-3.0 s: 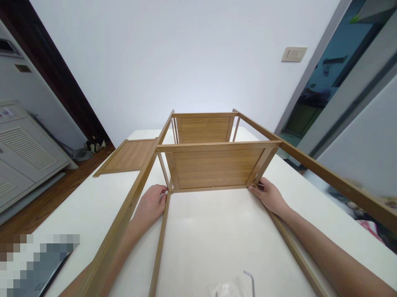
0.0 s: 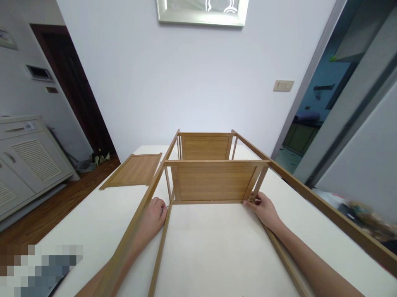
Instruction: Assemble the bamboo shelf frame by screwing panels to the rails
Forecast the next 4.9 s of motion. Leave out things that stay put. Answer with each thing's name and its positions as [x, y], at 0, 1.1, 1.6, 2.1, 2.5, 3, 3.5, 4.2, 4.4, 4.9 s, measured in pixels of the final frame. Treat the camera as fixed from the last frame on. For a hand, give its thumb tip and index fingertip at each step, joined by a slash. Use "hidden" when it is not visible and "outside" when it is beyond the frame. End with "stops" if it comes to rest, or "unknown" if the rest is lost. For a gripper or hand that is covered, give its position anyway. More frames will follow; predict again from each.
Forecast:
right hand: [244, 199]/[249, 194] [239, 189]/[240, 187] [248, 200]/[248, 199] stops

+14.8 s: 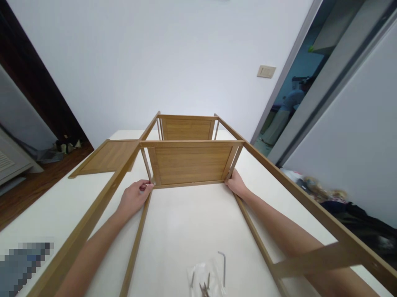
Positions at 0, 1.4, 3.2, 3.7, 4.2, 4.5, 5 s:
bamboo shelf frame: [191, 162] [186, 164] hidden hidden hidden [179, 164] [179, 165]
small metal screw: hidden [209, 258] [228, 184] stops
right hand: [227, 181]/[222, 174] [211, 265]/[213, 256] [232, 183]/[228, 182] stops

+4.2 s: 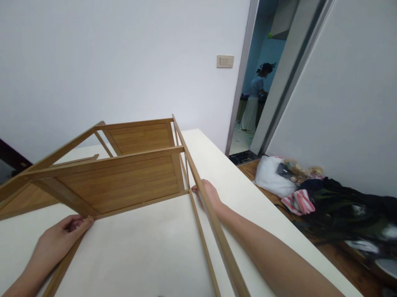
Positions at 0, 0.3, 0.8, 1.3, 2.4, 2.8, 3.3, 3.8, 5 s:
right hand: [195, 189]/[190, 191] [195, 189]/[190, 189] [195, 189]/[192, 190] [197, 192]/[190, 189] [197, 189]/[188, 188] [196, 189]/[193, 183] [195, 188]/[193, 189] [196, 187]/[192, 184] [195, 188]/[193, 192]

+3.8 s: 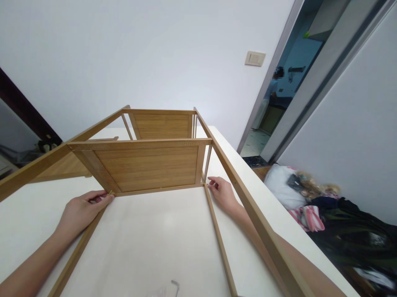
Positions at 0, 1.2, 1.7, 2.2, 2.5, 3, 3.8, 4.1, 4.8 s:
bamboo shelf frame: [152, 165] [152, 166] [152, 167] [152, 167] [143, 166] stops

